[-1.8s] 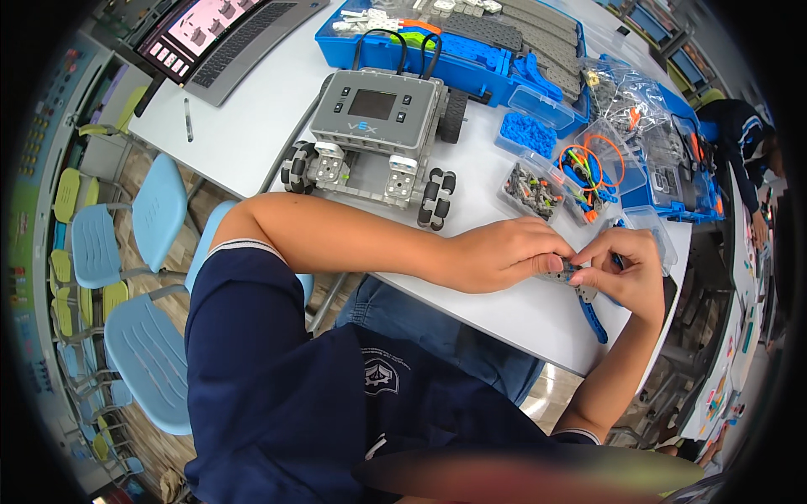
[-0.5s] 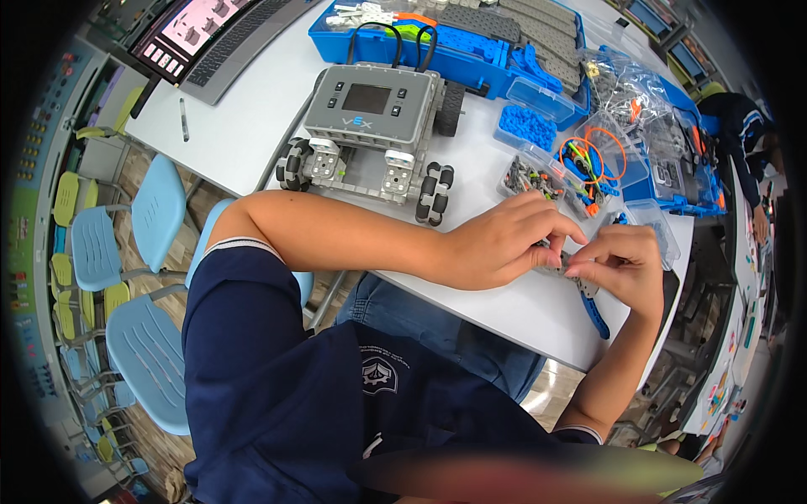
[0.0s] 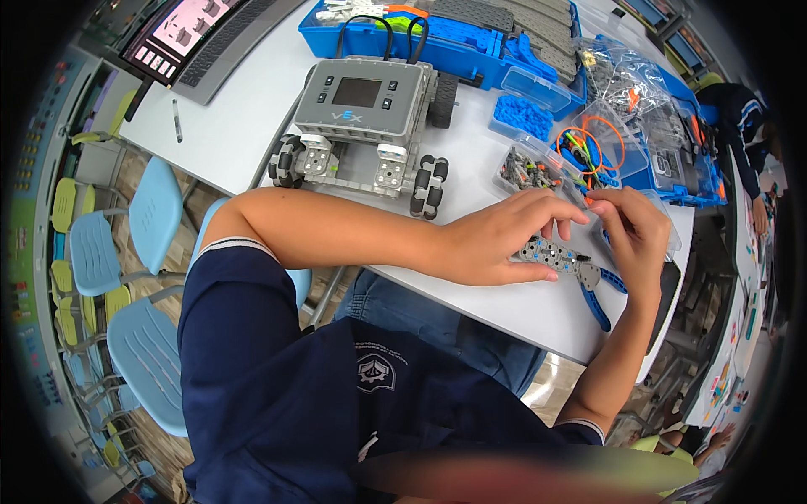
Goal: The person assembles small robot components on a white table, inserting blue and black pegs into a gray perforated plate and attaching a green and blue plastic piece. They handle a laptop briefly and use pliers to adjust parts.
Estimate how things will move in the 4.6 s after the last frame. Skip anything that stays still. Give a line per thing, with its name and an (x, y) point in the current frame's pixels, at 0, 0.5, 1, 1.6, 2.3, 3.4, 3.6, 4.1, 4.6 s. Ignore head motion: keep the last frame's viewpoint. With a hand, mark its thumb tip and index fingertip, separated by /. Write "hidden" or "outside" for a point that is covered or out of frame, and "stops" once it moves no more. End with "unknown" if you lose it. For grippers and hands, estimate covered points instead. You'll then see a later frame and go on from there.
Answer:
gray perforated plate assembly: (547, 256) (547, 255) (550, 256) (526, 318) (530, 328) (538, 267) (540, 247) stops
small black ring spacer: hidden hidden hidden (551, 216) (551, 216) (563, 205) (601, 221) (569, 247) (561, 246)
left hand: (551, 281)/(588, 223) (546, 283)/(583, 228) (539, 276)/(567, 240) (503, 339)/(525, 342) (503, 316)/(546, 318) (527, 281)/(559, 247) (530, 266)/(559, 220) stops
right hand: (588, 207)/(593, 198) (573, 221)/(575, 199) (571, 215)/(572, 207) (598, 199)/(601, 192) (557, 219)/(557, 214) (571, 206)/(569, 197) (589, 217)/(598, 208) (568, 245)/(576, 234) (567, 247)/(576, 235)

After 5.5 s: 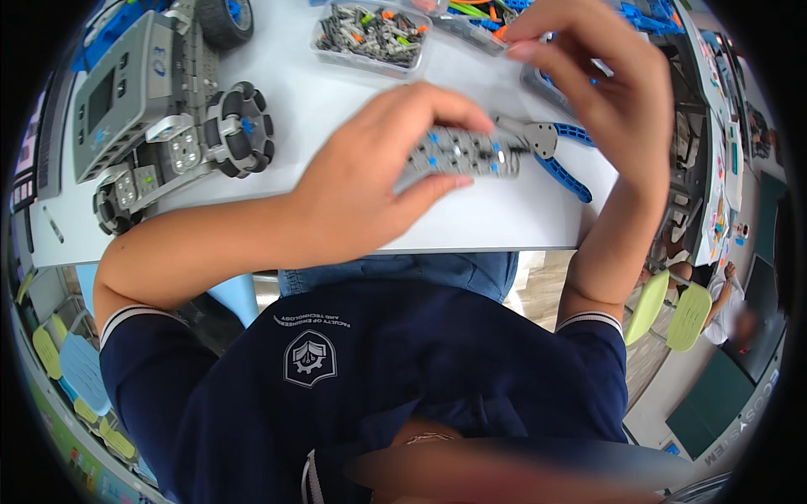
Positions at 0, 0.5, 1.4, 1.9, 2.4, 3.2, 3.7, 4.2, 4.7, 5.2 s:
gray perforated plate assembly: (460, 154) (483, 199) (482, 186) (489, 176) (489, 162) (464, 158) stops
left hand: (455, 181)/(475, 126) (469, 227)/(489, 187) (478, 218)/(497, 170) (473, 202)/(505, 149) (470, 179)/(522, 113) (74, 78)/(56, 94) (83, 81)/(64, 101) stops
right hand: (514, 55)/(515, 41) (422, 102)/(421, 84) (439, 96)/(434, 84) (441, 88)/(438, 77) (457, 75)/(449, 67) stops

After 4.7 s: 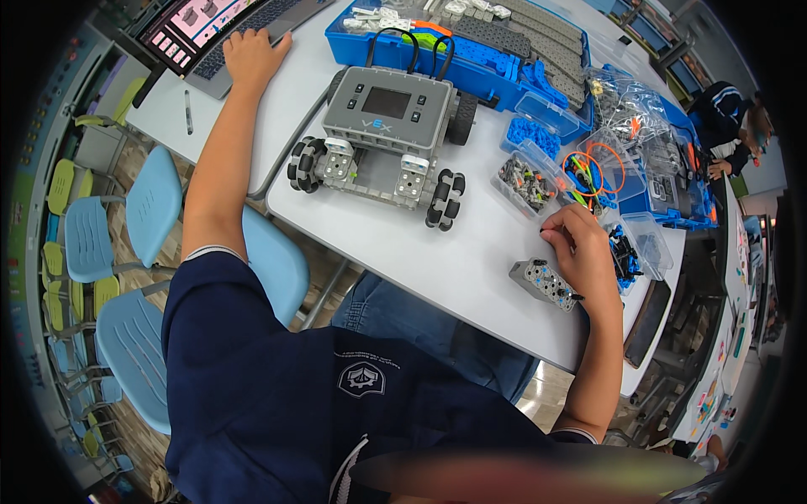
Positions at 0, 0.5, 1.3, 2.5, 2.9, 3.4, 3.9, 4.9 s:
small black ring spacer: hidden hidden hidden (557, 220) (600, 231) (571, 261) (542, 286) (435, 259)
small black ring spacer: hidden hidden hidden (558, 222) (602, 236) (575, 260) (547, 284) (549, 278)
left hand: (289, 38)/(261, 36) (287, 40)/(258, 35) (288, 38)/(266, 29) (450, 380)/(463, 369) (477, 359)/(495, 353) (471, 357)/(487, 350) (472, 354)/(488, 351) (487, 359)/(500, 349)

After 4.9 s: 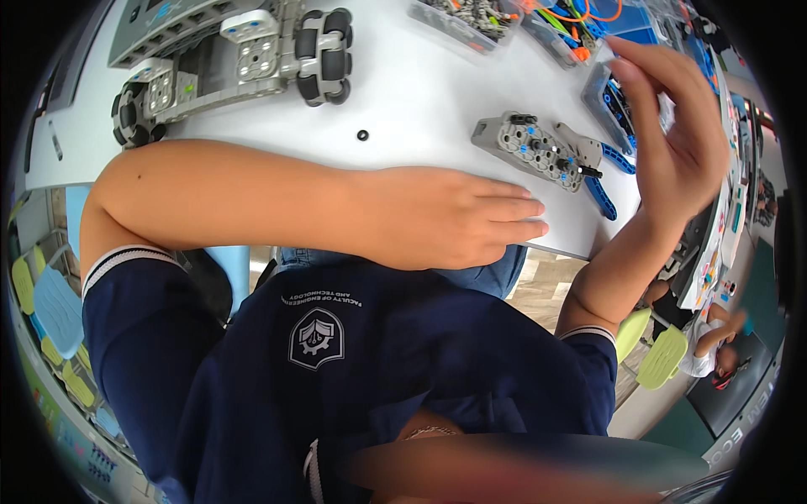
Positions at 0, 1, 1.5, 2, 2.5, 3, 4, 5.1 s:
gray perforated plate assembly: (530, 150) (530, 150) (530, 150) (530, 150) (530, 150) (530, 150) (530, 150) (519, 120)
small black ring spacer: (363, 135) (464, 130) (535, 135) (467, 139) (467, 139) (492, 136) (535, 132) (511, 110)
left hand: (468, 248)/(481, 231) (464, 238)/(505, 224) (452, 233)/(498, 219) (448, 230)/(488, 216) (433, 225)/(444, 216) (457, 226)/(470, 220) (449, 227)/(492, 217) (450, 237)/(487, 224)
right hand: (611, 61)/(607, 41) (398, 146)/(401, 131) (556, 149)/(562, 133) (519, 180)/(531, 164) (445, 178)/(445, 150) (440, 174)/(435, 157) (539, 145)/(560, 121) (512, 148)/(541, 109)

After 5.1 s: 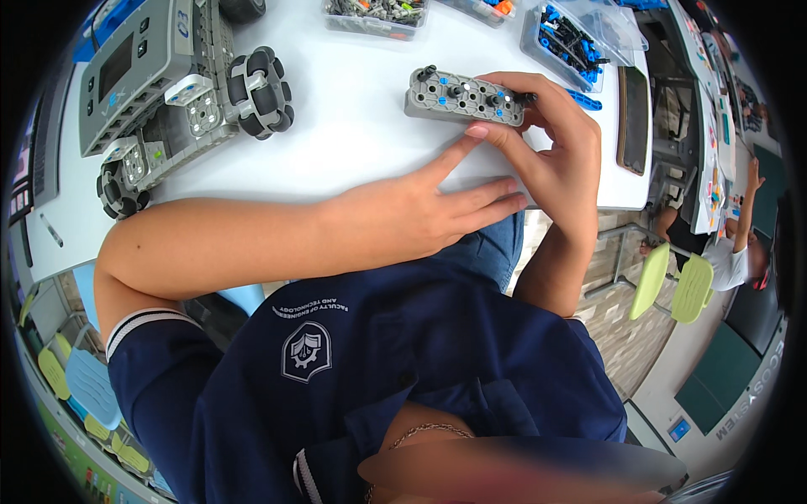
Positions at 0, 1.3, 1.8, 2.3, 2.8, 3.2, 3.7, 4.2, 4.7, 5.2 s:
gray perforated plate assembly: (465, 98) (431, 74) stops
left hand: (439, 229)/(473, 206) (446, 239)/(461, 216) (443, 225)/(462, 205) (439, 224)/(464, 203) (441, 224)/(468, 203) (446, 224)/(457, 204) (437, 224)/(463, 204) (440, 227)/(463, 205) (442, 227)/(452, 206) (433, 227)/(471, 206)
right hand: (468, 126)/(483, 80) (645, 381)/(632, 376) (660, 454)/(661, 425) (663, 444)/(669, 417) (655, 444)/(662, 417) (659, 441)/(667, 420) (650, 443)/(661, 414) (680, 399)/(665, 424) unknown

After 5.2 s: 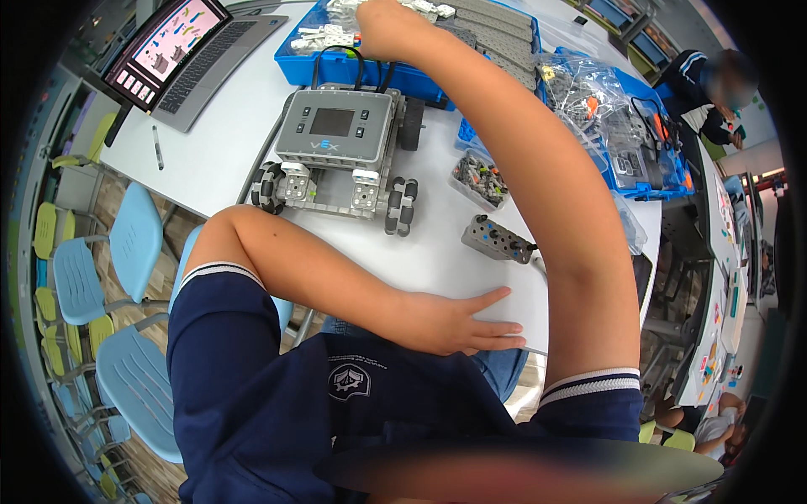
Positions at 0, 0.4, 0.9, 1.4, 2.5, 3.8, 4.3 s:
lime green plastic piece: hidden hidden hidden (369, 44) (620, 341) (651, 407) (651, 384)
left hand: (453, 346)/(485, 341) (459, 352)/(478, 341) (457, 350)/(479, 343) (457, 349)/(486, 343) (452, 352)/(470, 344) (613, 225)/(616, 202) (427, 28)/(442, 21)
right hand: (362, 40)/(355, 34) (356, 35)/(355, 28) (364, 43)/(353, 29) (375, 43)/(381, 30) (618, 351)/(651, 285) (644, 412)/(691, 363) (643, 385)/(691, 323)

